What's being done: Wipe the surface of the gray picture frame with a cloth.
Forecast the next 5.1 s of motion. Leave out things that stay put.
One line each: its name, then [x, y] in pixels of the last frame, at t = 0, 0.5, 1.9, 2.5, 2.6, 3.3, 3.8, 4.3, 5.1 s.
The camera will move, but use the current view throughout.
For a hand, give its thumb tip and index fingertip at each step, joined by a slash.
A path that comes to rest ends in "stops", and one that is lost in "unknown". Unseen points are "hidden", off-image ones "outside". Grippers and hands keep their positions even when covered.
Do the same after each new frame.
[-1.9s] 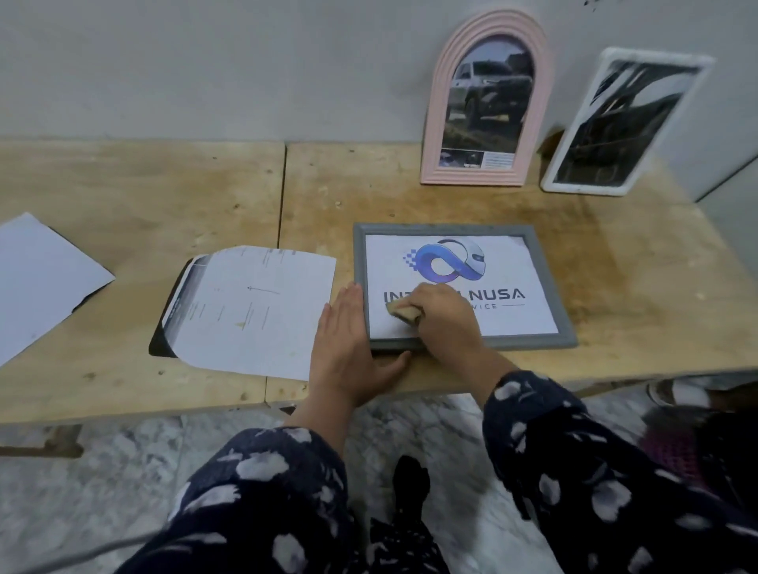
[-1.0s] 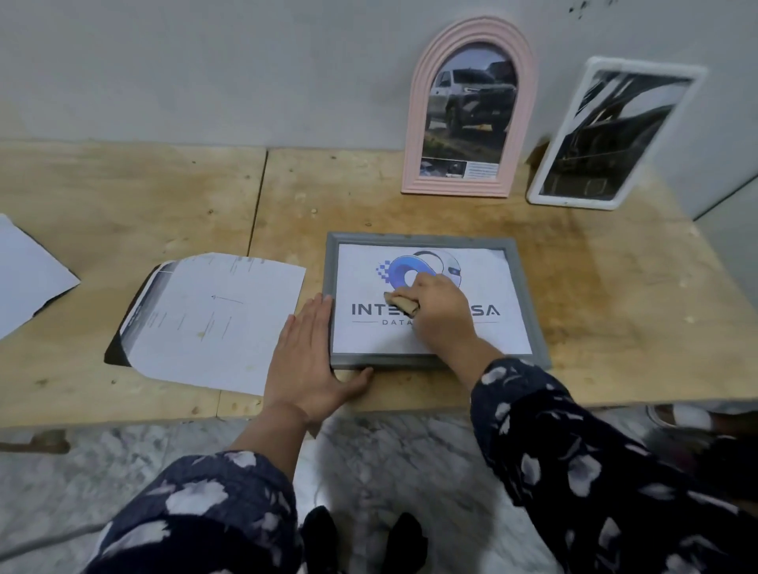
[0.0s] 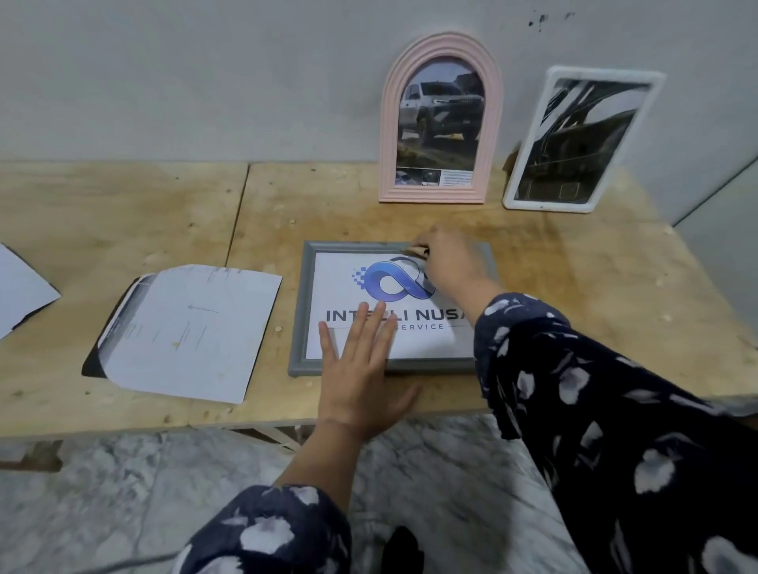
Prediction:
small brown cloth: [417, 251] [418, 320] [475, 316] [491, 266] [492, 272] [508, 334] [514, 360] [508, 362] [378, 367]
left hand: [418, 384]/[389, 321] [414, 366]/[382, 309] [455, 373]/[440, 312] [459, 374]/[443, 309] [459, 373]/[443, 308] [463, 365]/[437, 307] [462, 363]/[443, 303] [346, 352]/[326, 302] [317, 321]/[293, 295]
right hand: [426, 253]/[412, 248] [421, 318]/[410, 320] [493, 320]/[459, 309] [515, 270]/[484, 251] [514, 278]/[483, 263] [526, 341]/[501, 322] [525, 377]/[515, 345] [521, 379]/[512, 354] [394, 393]/[389, 365]

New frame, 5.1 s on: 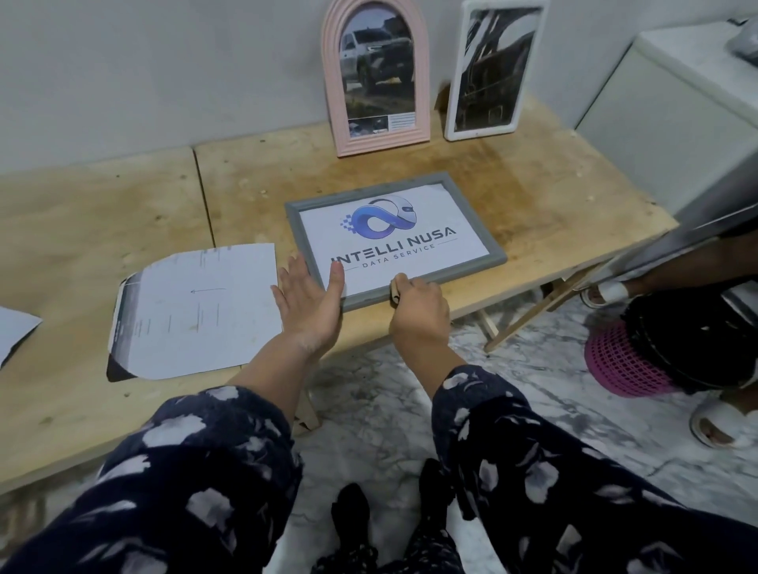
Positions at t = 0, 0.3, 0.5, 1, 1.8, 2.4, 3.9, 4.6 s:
gray picture frame: [391, 237] [392, 239] [392, 239] [389, 242] [382, 245] [380, 258] [381, 258] [354, 239]
small brown cloth: [396, 291] [365, 301] [350, 308] [381, 315] [383, 183] hidden [463, 190] [433, 173]
left hand: [332, 264]/[296, 252] [329, 260]/[296, 255] [324, 256]/[294, 256] [305, 251]/[286, 254] [299, 230]/[291, 231] [294, 223]/[284, 228] [296, 225]/[271, 228] [242, 209]/[249, 214]
right hand: [416, 307]/[403, 287] [386, 310]/[372, 289] [370, 323]/[356, 300] [397, 320]/[366, 310] [363, 157]/[360, 174] [298, 194]/[293, 206] [466, 165]/[459, 172] [426, 145]/[417, 147]

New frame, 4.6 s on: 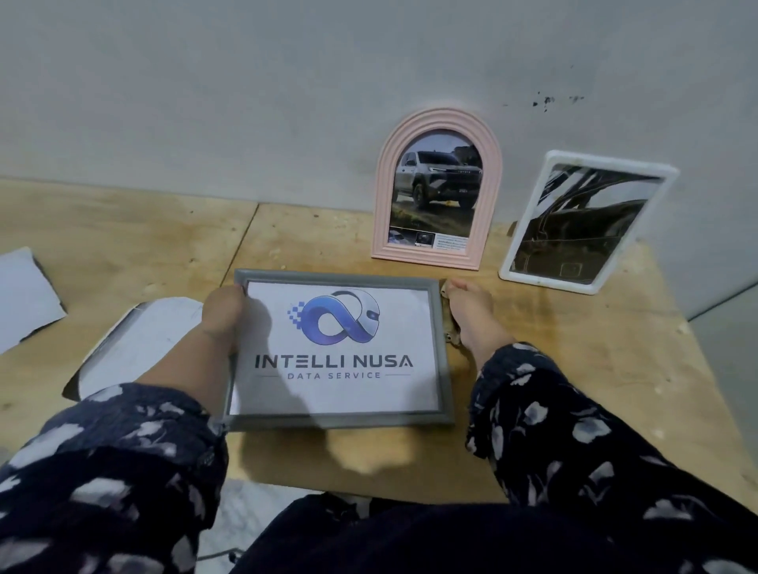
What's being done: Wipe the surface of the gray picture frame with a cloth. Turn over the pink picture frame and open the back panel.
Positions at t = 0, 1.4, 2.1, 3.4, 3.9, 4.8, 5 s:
gray picture frame: [340, 346] [282, 186] [265, 177] stops
small brown cloth: [450, 314] [260, 278] [276, 291] stops
pink arched picture frame: [436, 192] [436, 192] [436, 192] [416, 224] [385, 347] [383, 388] [385, 387]
brown arched back panel: hidden hidden hidden hidden [382, 328] [387, 375] [390, 375]
car brochure picture: [436, 192] [436, 192] [436, 192] [409, 227] hidden hidden hidden
left hand: [238, 285]/[244, 291] [177, 129]/[187, 132] [280, 182]/[286, 163] [342, 163]/[316, 151] [321, 292]/[320, 311] [330, 375]/[318, 363] [339, 371]/[312, 358]
right hand: [453, 282]/[447, 277] [240, 276]/[245, 279] [351, 248]/[351, 246] [460, 200]/[437, 164] [420, 374]/[398, 344] [424, 444]/[459, 388] [439, 449]/[464, 393]

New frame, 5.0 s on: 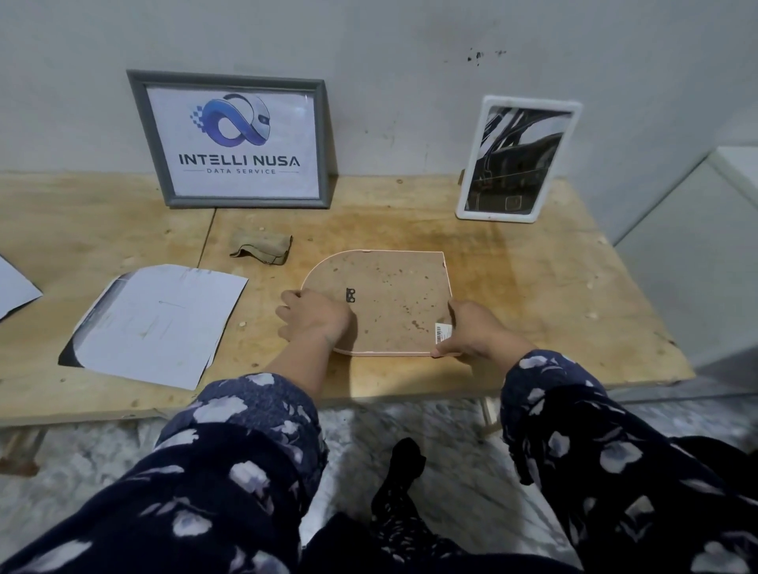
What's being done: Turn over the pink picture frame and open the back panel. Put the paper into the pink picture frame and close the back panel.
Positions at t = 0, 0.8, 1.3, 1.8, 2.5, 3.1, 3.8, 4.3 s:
pink arched picture frame: [379, 304] [380, 303] [380, 302] [381, 302] [389, 315] stops
brown arched back panel: [379, 302] [378, 304] [378, 304] [378, 300] [395, 261] [513, 292] [519, 301] [532, 299]
car brochure picture: hidden hidden hidden hidden [403, 318] [403, 318] [405, 298] [388, 303]
left hand: [334, 303]/[307, 300] [337, 297]/[308, 302] [343, 301]/[305, 299] [343, 297]/[304, 292] [355, 260]/[308, 245] [495, 307]/[456, 280] [449, 286]/[427, 271] [358, 317]/[319, 299]
right hand: [429, 354]/[443, 311] [427, 355]/[444, 304] [426, 355]/[443, 301] [428, 355]/[444, 293] [456, 298]/[466, 258] [596, 327]/[594, 292] [558, 311]/[558, 269] [424, 311]/[442, 285]

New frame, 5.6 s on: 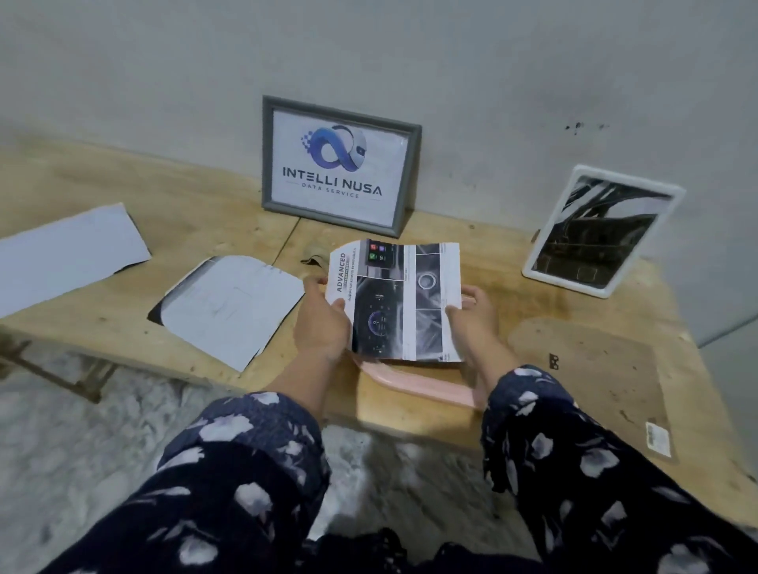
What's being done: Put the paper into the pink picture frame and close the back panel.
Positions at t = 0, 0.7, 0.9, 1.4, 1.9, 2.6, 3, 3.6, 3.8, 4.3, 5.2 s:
brown arched back panel: [590, 379] [590, 379] [590, 379] [590, 379] [590, 379] [590, 379] [590, 379] [590, 379] [590, 379] [590, 379] [572, 374]
car brochure picture: [393, 301] [147, 279] [115, 276] [112, 277] [88, 273] [98, 263] [98, 263] [98, 263] [98, 263] [98, 263] hidden
white arch-cut paper: [231, 308] [231, 308] [231, 308] [231, 308] [222, 307] [229, 308] [217, 303] [305, 272] [366, 298] [426, 339] [438, 340]
left hand: [337, 297]/[325, 281] [34, 284]/[15, 272] outside [21, 280]/[4, 271] [124, 263]/[124, 252] [209, 288]/[196, 267] [199, 280]/[181, 262] [261, 249]/[264, 234] [321, 279]/[323, 258] [381, 335]/[371, 301] [491, 342]/[483, 321]
right hand: [449, 306]/[454, 285] [187, 259]/[189, 245] [143, 252]/[146, 232] [131, 254]/[126, 244] [219, 267]/[211, 258] [274, 302]/[300, 284] [274, 301]/[287, 278] [379, 287]/[382, 273] [434, 313]/[438, 295] [470, 363]/[479, 341] [588, 396]/[591, 374]

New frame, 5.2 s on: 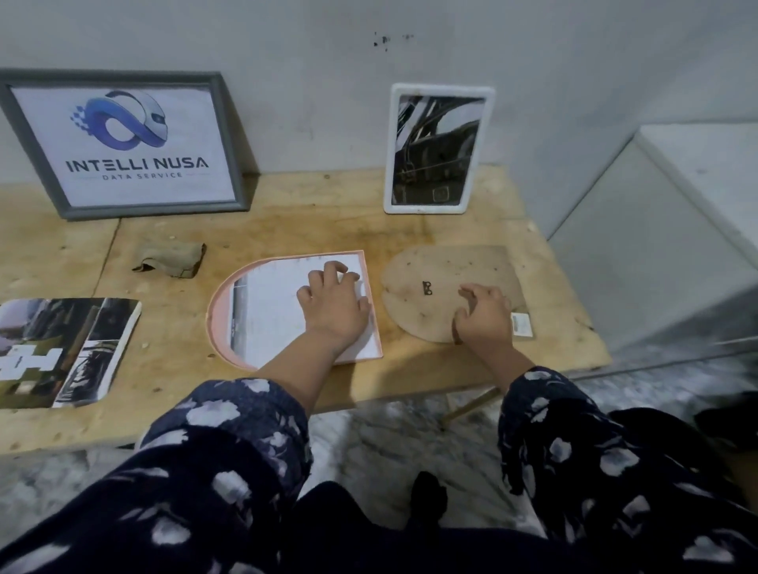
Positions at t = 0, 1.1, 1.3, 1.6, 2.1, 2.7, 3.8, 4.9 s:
brown arched back panel: [455, 292] [368, 266] [317, 286] [300, 296] [302, 304] [309, 310] [311, 316] [313, 309]
white arch-cut paper: [298, 310] [326, 354] [326, 354] hidden hidden hidden hidden hidden
left hand: [364, 291]/[354, 272] [319, 293]/[282, 257] [263, 317]/[224, 281] [248, 334]/[211, 296] [248, 338]/[207, 305] [253, 340]/[224, 288] [256, 345]/[274, 262] [244, 326]/[244, 293]
right hand: [463, 309]/[463, 288] [448, 279]/[451, 245] [402, 302]/[399, 262] [367, 322]/[375, 263] [371, 322]/[374, 277] [364, 323]/[368, 297] [364, 324]/[343, 258] [292, 374]/[296, 371]

